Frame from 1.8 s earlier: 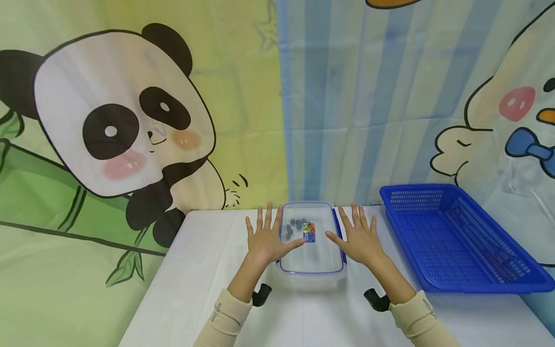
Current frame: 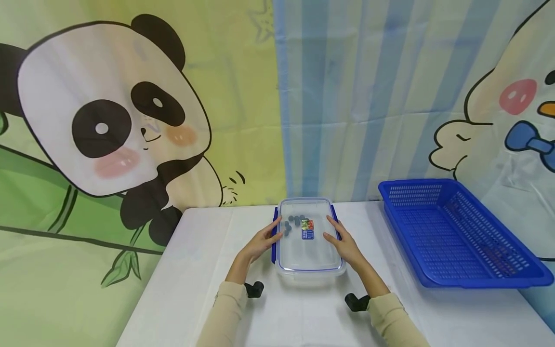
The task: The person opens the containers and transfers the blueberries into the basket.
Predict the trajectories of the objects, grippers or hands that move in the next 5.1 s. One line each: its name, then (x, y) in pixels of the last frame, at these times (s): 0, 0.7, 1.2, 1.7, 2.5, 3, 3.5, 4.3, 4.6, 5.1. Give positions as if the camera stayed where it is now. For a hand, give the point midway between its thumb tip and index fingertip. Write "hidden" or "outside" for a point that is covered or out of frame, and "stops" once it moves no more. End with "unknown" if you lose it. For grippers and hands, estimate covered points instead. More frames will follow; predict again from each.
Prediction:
clear plastic lid with blue rim and label: (308, 234) (308, 234) (308, 234) (308, 234) (308, 234) (308, 234) (309, 234) (307, 232) (307, 231) (254, 216)
left hand: (279, 226) (283, 226) (282, 226) (282, 226) (282, 227) (283, 227) (279, 228) (279, 225) (277, 223) (229, 209)

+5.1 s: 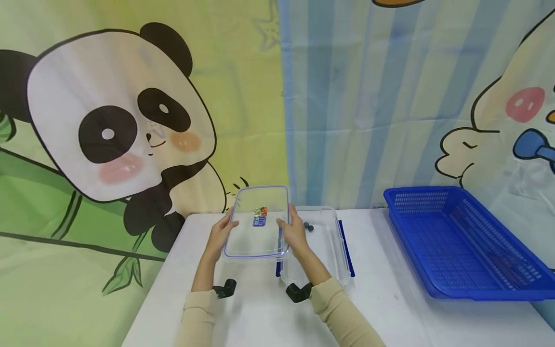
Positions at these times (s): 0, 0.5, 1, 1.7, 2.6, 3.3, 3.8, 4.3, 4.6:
clear plastic lid with blue rim and label: (258, 222) (227, 242) (226, 253) stops
right hand: (283, 212) (250, 236) (248, 246) (248, 247) (336, 227) (338, 236) (315, 209) (287, 231) (290, 235)

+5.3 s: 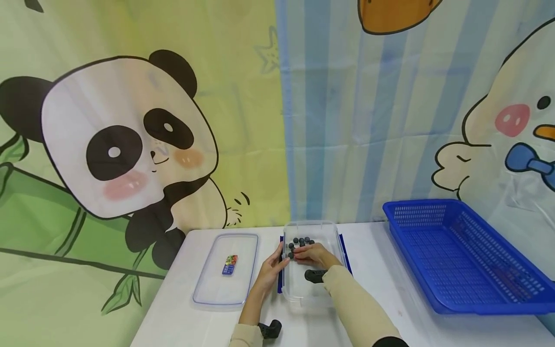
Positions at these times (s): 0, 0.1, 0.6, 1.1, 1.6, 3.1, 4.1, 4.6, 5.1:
blueberry: (293, 251) (293, 251) (292, 252) (299, 232) (398, 219) hidden hidden hidden hidden
right hand: (293, 254) (293, 255) (292, 256) (301, 230) (396, 220) (407, 235) (294, 247) (294, 250) (290, 251)

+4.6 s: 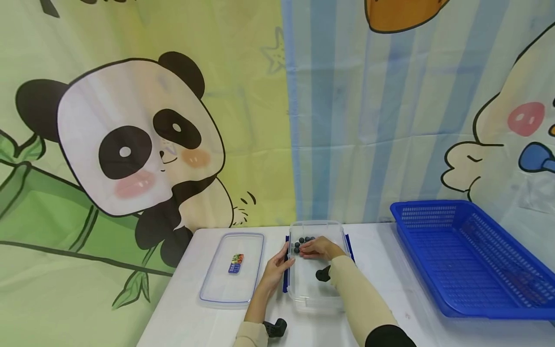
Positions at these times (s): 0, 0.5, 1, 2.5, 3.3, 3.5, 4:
blueberry: (297, 251) (296, 253) (329, 230) (457, 277) hidden hidden hidden
right hand: (299, 250) (295, 251) (329, 230) (480, 266) (336, 224) (312, 230) (308, 242)

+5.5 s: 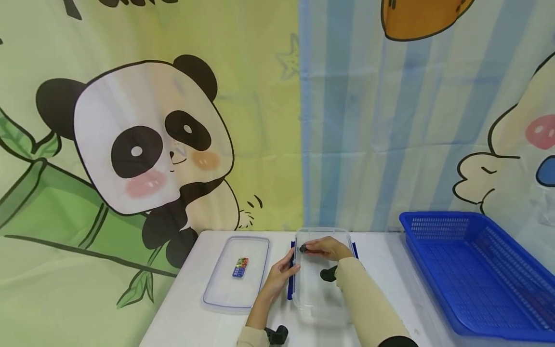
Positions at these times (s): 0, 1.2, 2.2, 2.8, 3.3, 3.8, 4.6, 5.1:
blueberry: (304, 249) (476, 271) hidden hidden hidden hidden hidden hidden
blueberry: (303, 249) (303, 249) (303, 249) (303, 249) (300, 251) (300, 251) (300, 279) (300, 279)
right hand: (305, 247) (485, 269) (365, 225) (306, 243) (304, 247) (305, 249) (301, 257) (310, 278)

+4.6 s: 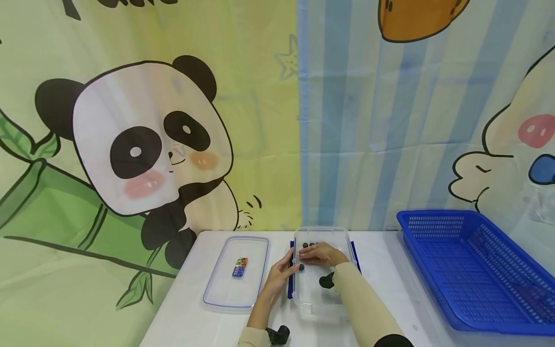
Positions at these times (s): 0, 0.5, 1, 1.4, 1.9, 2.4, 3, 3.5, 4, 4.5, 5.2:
blueberry: (302, 267) (302, 267) (303, 298) (302, 296) (304, 284) (358, 235) (462, 270) (455, 279) stops
right hand: (301, 256) (311, 277) (303, 292) (300, 293) (301, 281) (356, 233) (464, 267) unknown

